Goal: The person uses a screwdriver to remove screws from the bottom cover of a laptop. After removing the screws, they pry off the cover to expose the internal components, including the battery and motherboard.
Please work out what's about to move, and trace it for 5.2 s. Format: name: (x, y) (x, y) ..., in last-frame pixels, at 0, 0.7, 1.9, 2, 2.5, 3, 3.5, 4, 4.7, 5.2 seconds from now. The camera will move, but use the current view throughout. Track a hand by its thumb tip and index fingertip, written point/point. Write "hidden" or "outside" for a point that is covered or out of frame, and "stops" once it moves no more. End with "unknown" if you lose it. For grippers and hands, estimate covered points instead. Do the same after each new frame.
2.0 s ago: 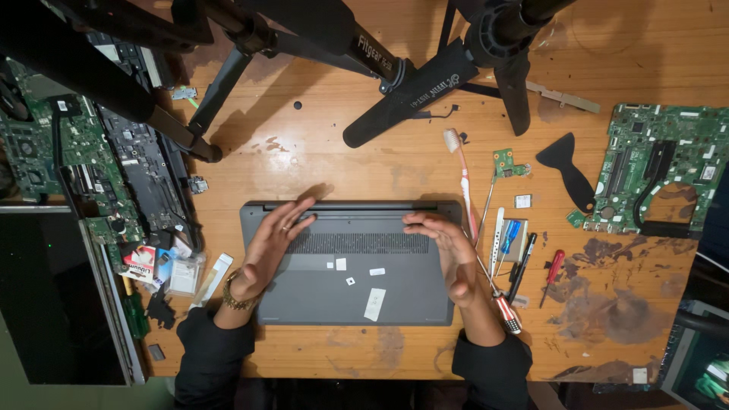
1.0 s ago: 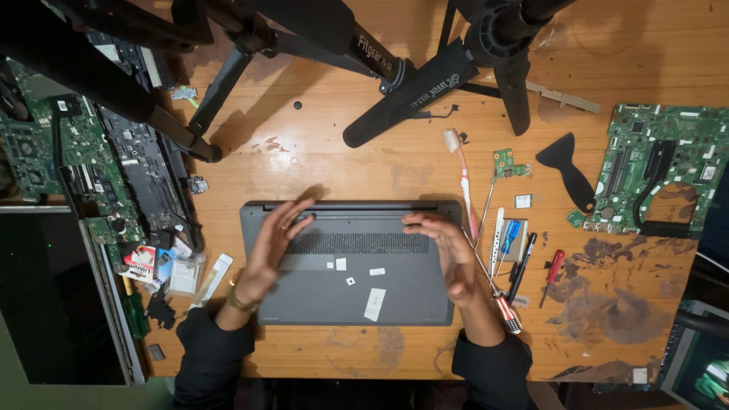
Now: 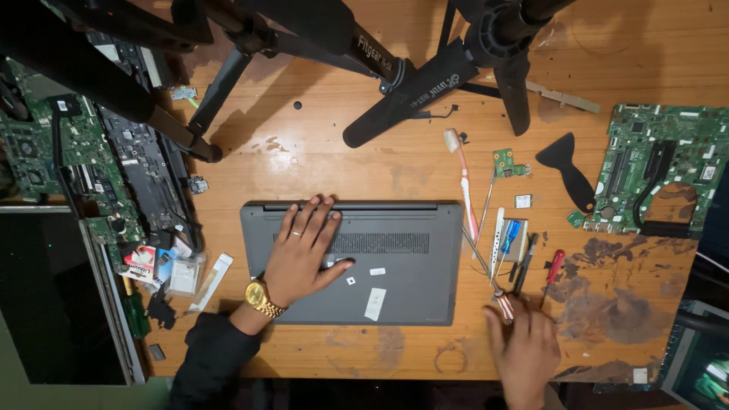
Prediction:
long screwdriver with red, white and black handle: (497, 292) (631, 265) (514, 254) (514, 255) (500, 242) (462, 257) (487, 262) (477, 265) (488, 261) (491, 272)
left hand: (351, 264)/(335, 213) (373, 334)/(358, 325) (458, 228)/(465, 221) (456, 228)/(463, 222) (456, 223)/(455, 213) (453, 225)/(447, 215) (451, 227)/(452, 221) (452, 230)/(455, 224) (457, 229)/(453, 222) (454, 229)/(457, 217)
right hand: (491, 310)/(513, 304) (611, 252)/(622, 215) (499, 272)/(582, 261) (497, 267)/(557, 248) (456, 223)/(462, 220) (446, 225)/(453, 221) (451, 232)/(458, 225) (448, 235)/(456, 230) (458, 236)/(464, 230) (453, 238)/(463, 228)

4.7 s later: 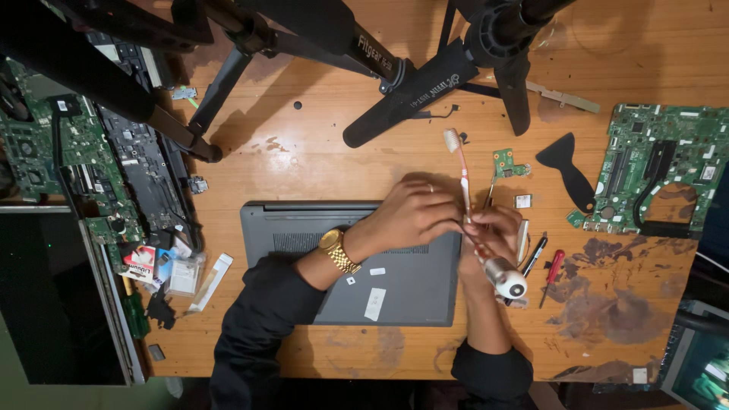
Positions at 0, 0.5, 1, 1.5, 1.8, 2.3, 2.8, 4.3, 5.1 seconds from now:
long screwdriver with red, white and black handle: (489, 259) (492, 270) (486, 263) (495, 258) (503, 261) (500, 266) (504, 269) (498, 274) (488, 276)

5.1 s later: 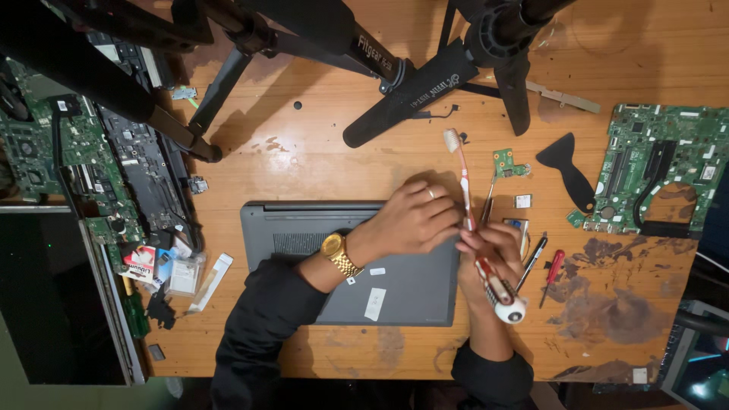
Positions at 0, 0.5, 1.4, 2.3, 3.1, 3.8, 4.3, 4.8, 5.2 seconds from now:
long screwdriver with red, white and black handle: (489, 277) (506, 271) (501, 273) (499, 279) (501, 279) (496, 277) (515, 269) (531, 273) (562, 296)
left hand: (455, 232)/(453, 221) (450, 228)/(460, 223) (454, 232)/(465, 225) (464, 235)/(455, 220) (461, 234)/(455, 221) (460, 229)/(456, 219) (457, 227)/(453, 218) (456, 227)/(464, 205) (443, 214)/(451, 207)
right hand: (463, 239)/(467, 232) (473, 236)/(471, 231) (469, 243)/(477, 239) (461, 242)/(469, 240) (468, 238)/(476, 237) (462, 240)/(470, 238) (480, 242)/(494, 232) (496, 247)/(501, 237) (521, 272)/(520, 261)

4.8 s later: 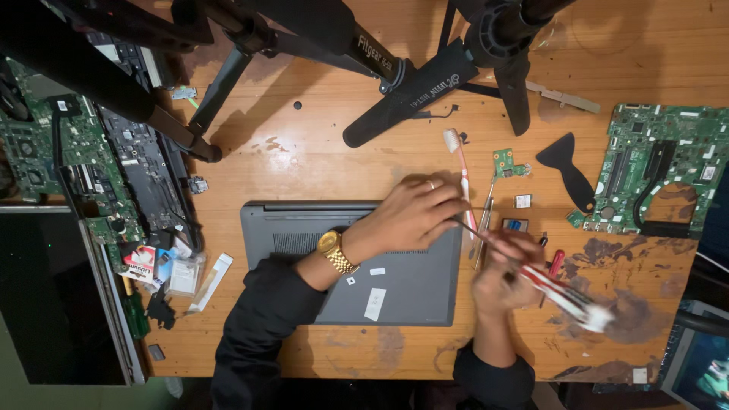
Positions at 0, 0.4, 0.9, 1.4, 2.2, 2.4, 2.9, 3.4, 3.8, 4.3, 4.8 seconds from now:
long screwdriver with red, white and black handle: (532, 273) (563, 297) (564, 328) (533, 342) (499, 348) (499, 350) (505, 353) (505, 355) (501, 358) (514, 352) (501, 363)
left hand: (456, 228)/(464, 205) (443, 215)/(452, 207) (400, 177)/(416, 157) (450, 252)/(458, 245) (459, 302)/(462, 296) (463, 300)/(463, 296) (466, 308)/(465, 298) (463, 315)/(469, 301) (462, 312)/(466, 300) (457, 295)/(466, 297) (452, 300)/(455, 291)
right hand: (497, 247)/(502, 238) (522, 273)/(521, 262) (522, 291)/(527, 284) (500, 313)/(503, 307) (471, 316)/(480, 311) (467, 323)/(480, 322) (465, 318)/(480, 315) (488, 339)/(484, 322) (479, 331)/(481, 314) (487, 321)/(486, 313) (471, 334)/(482, 325)

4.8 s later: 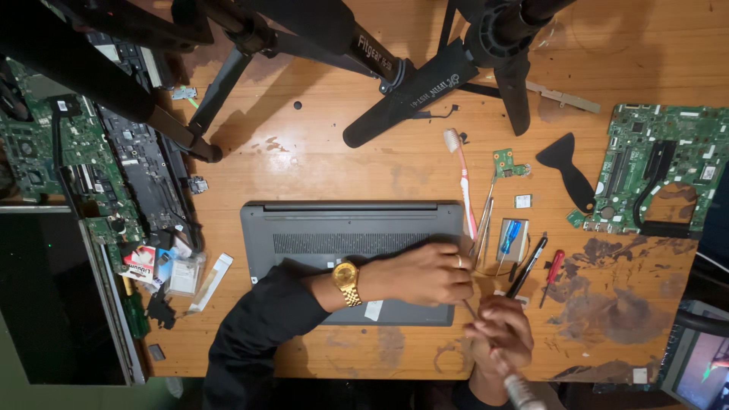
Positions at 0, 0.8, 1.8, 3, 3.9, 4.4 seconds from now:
long screwdriver with red, white and black handle: (501, 363) (503, 345) (507, 378) (471, 386) (468, 389) (483, 388)
left hand: (452, 300)/(455, 291) (454, 294)/(453, 289) (463, 304)/(477, 301) (442, 340)/(444, 335) (439, 355)/(444, 343) (444, 348)/(447, 343)
right hand: (471, 334)/(482, 325) (469, 331)/(495, 320) (521, 400)/(519, 386) (449, 363)/(460, 353) (442, 364)/(455, 357) (461, 362)/(462, 350)

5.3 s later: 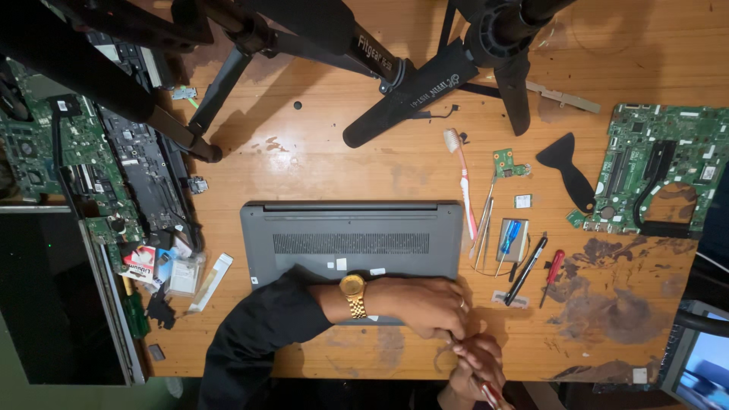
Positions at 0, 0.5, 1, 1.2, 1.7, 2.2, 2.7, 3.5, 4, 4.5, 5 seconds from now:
long screwdriver with red, white and black handle: (484, 387) (475, 389) (468, 389) (473, 388) (472, 393) (469, 391) (471, 392) stops
right hand: (458, 357)/(467, 352) (462, 374)/(461, 359) (463, 391)/(460, 369) (459, 386)/(465, 367) (455, 379)/(465, 372) (462, 396)/(463, 376) (467, 388)/(468, 373) (465, 390)/(475, 371) (465, 384)/(469, 364) (457, 369)/(465, 362) (459, 374)/(465, 368)

